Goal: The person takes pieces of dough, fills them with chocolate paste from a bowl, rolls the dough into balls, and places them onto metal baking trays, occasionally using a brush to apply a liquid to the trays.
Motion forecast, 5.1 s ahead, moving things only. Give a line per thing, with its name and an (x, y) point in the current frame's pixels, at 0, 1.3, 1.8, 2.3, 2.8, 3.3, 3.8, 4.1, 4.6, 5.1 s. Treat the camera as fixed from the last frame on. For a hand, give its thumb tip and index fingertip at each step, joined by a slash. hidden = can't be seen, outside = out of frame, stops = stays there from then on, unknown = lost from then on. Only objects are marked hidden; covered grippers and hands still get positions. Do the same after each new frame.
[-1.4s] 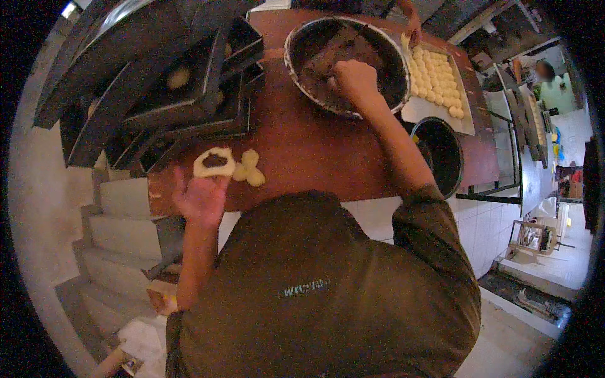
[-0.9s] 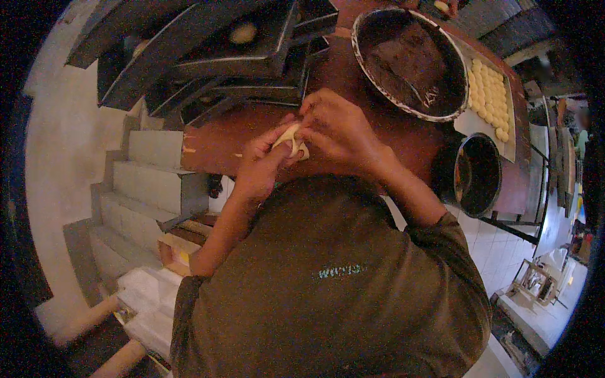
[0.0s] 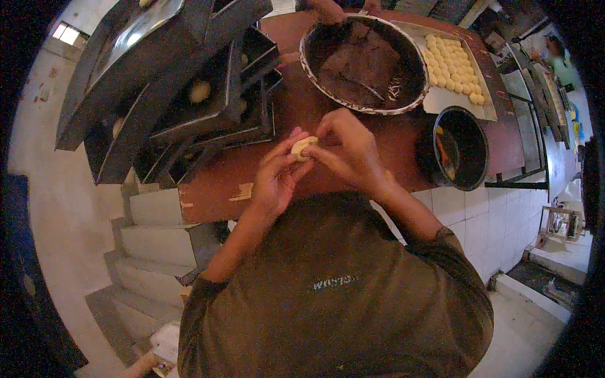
pale dough piece: (303, 147) (328, 172) (352, 165) (350, 168) (264, 122) (174, 82) (114, 62) (114, 62) (114, 62) hidden
pale dough piece: (276, 163) (276, 163) (276, 163) (276, 163) (276, 163) (275, 163) (246, 167) (240, 181) (238, 184) (227, 188)
metal spoon: (370, 90) (370, 90) (370, 90) (370, 90) (370, 90) (370, 90) (370, 90) (358, 69) (348, 75) (366, 95)
left hand: (291, 150)/(301, 134) (310, 183)/(302, 161) (250, 182)/(227, 160) (248, 178)/(221, 169) (238, 181)/(223, 174) (273, 181)/(261, 163) (234, 167)/(232, 159) (250, 182)/(234, 166) (244, 192)/(233, 182) (224, 189)/(218, 180)
right hand: (314, 152)/(313, 132) (324, 178)/(323, 167) (350, 161)/(351, 154) (351, 172)/(348, 159) (110, 76)/(114, 63) (278, 165)/(282, 158) (313, 121)/(317, 111) (364, 81)/(364, 79) (356, 82)/(354, 77) (370, 93)/(368, 87)

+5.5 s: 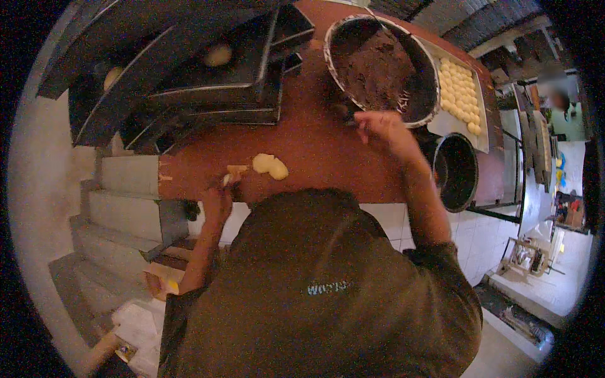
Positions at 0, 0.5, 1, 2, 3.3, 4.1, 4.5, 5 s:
pale dough piece: (226, 180) (238, 146) (233, 179) (282, 152) (309, 173) (316, 154) (305, 158) (340, 155)
metal spoon: (352, 121) (323, 171) (384, 80) (394, 94) stops
left hand: (228, 177)/(223, 166) (208, 154)/(223, 143) (209, 175)/(228, 165) (286, 155)/(285, 134) (303, 172)/(314, 151) (320, 164)/(304, 127) (319, 158)/(312, 156) (235, 172)/(229, 162)
right hand: (363, 125)/(352, 121) (336, 170)/(332, 155) (380, 87)/(377, 81) (297, 161)/(297, 148) (318, 161)/(322, 149) (330, 164)/(328, 146) (322, 174)/(322, 159) (337, 154)/(339, 144)

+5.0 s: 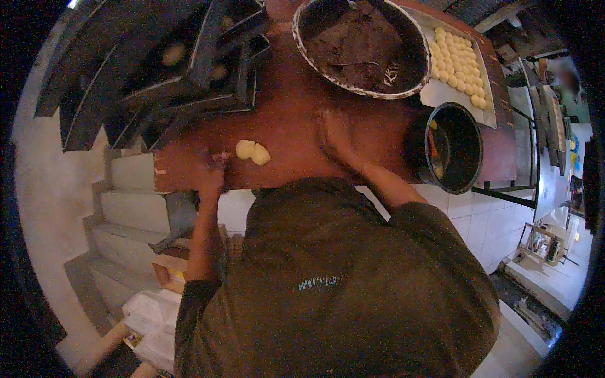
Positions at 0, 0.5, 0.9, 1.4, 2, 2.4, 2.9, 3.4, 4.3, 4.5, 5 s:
pale dough piece: (323, 135) (352, 132) (333, 149) (68, 54) (51, 107) stops
pale dough piece: (245, 148) (245, 148) (245, 148) (245, 148) (245, 148) (223, 141) (200, 154) (202, 171) (198, 193) (228, 159) (195, 168)
metal spoon: (371, 63) (371, 63) (371, 63) (371, 63) (371, 63) (371, 63) (371, 63) (320, 60) (306, 112) (224, 148) (319, 75)
left hand: (225, 160)/(220, 152) (214, 154)/(195, 145) (231, 137)/(211, 129) (230, 136)/(216, 126) (219, 141)/(211, 131) (218, 150)/(217, 133) (206, 165)/(204, 153) (213, 172)/(191, 155) (202, 185)/(205, 177) (199, 160)/(217, 150) (165, 174)/(189, 154)
right hand: (327, 136)/(329, 126) (343, 128)/(347, 117) (342, 155)/(344, 139) (72, 61)/(80, 44) (89, 38)/(96, 26) (241, 144)/(245, 135) (261, 130)/(264, 113) (332, 72)/(328, 63) (315, 119)/(304, 108) (250, 164)/(237, 142) (321, 72)/(328, 66)

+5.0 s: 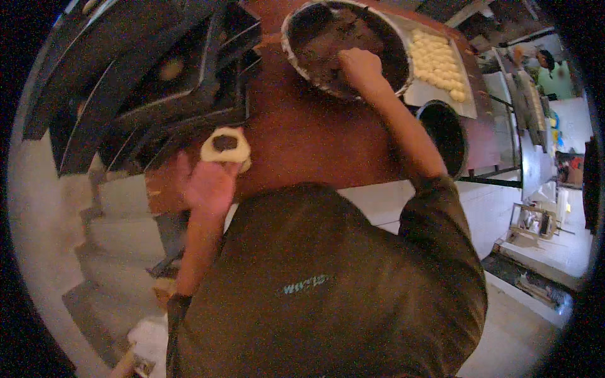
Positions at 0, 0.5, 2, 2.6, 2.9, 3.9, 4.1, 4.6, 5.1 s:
pale dough piece: (225, 146) (240, 155) (264, 145) (267, 146) (322, 143) (324, 149) (208, 74) outside outside
pale dough piece: (244, 164) (244, 164) (244, 164) (244, 164) (244, 164) (244, 164) (247, 168) (259, 165) (249, 164)
metal spoon: (340, 68) (361, 78) stops
left hand: (189, 154)/(217, 133) (241, 158)/(242, 138) (266, 149)/(258, 129) (280, 150)/(270, 132) (220, 165)/(199, 150) (248, 170)/(231, 153) (266, 173)/(246, 153) (276, 170)/(257, 147) (264, 163)/(246, 146)
right hand: (344, 65)/(348, 60) (256, 152)/(253, 141) (281, 154)/(274, 138) (275, 154)/(273, 133) (315, 135)/(316, 128) (315, 165)/(309, 152) (191, 94)/(171, 54) unknown

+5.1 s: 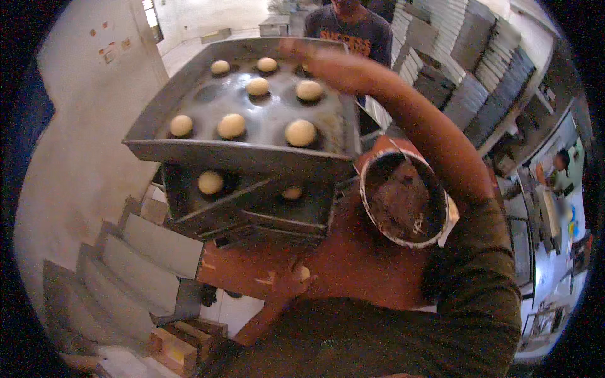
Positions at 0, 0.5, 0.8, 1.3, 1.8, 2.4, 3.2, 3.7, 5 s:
pale dough piece: (303, 274) (301, 275) (316, 278) (313, 278) (306, 276) (304, 261) (330, 273) (339, 272) (326, 271)
metal spoon: (406, 228) (406, 228) (388, 215) (399, 232) (380, 244) (385, 267) (409, 228) stops
left hand: (314, 276)/(302, 259) (302, 278)/(298, 259) (316, 280)/(320, 261) (312, 282)/(316, 266) (299, 279)/(301, 271) (277, 255)/(300, 252) (321, 276)/(324, 261) (330, 263)/(338, 253) (351, 277)/(351, 256)
right hand: (295, 64)/(293, 56) (417, 224)/(419, 217) (400, 227)/(399, 224) (408, 232)/(402, 230) (389, 250)/(379, 248) (385, 263)/(384, 258) (334, 273)/(332, 264) (349, 283)/(347, 269) (339, 285)/(337, 277)

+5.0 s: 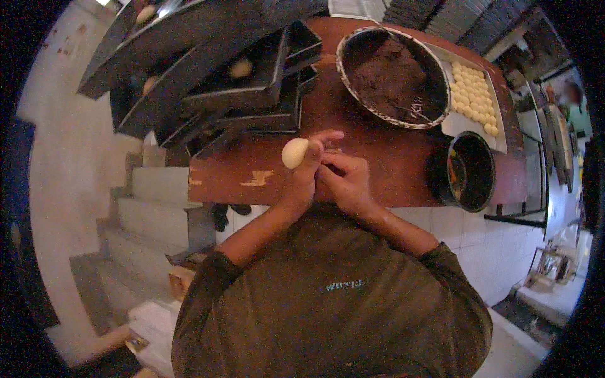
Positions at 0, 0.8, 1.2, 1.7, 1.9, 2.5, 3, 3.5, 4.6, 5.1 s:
pale dough piece: (296, 153) (341, 165) (347, 153) (356, 152) (357, 152) (362, 152) stops
red-handled pastry brush: (454, 177) (454, 177) (454, 177) (454, 177) (454, 177) (447, 164) (463, 163) (435, 181) (527, 41) hidden
metal baking tray: hidden hidden hidden hidden hidden outside outside outside outside (137, 3)
left hand: (324, 155)/(328, 135) (264, 168)/(237, 158) (253, 162)/(227, 153) (255, 161)/(233, 149) (257, 162)/(237, 149) (248, 159)/(227, 150) (239, 158)/(221, 152) (244, 157)/(225, 152) (73, 159)/(64, 149) (63, 70)/(75, 72)
right hand: (317, 170)/(314, 161) (336, 159)/(339, 155) (339, 151)/(336, 144) (350, 146)/(361, 140) (349, 134)/(367, 127) (449, 181)/(452, 175) (461, 172)/(463, 159) (444, 187)/(443, 180) (542, 54)/(534, 40) outside

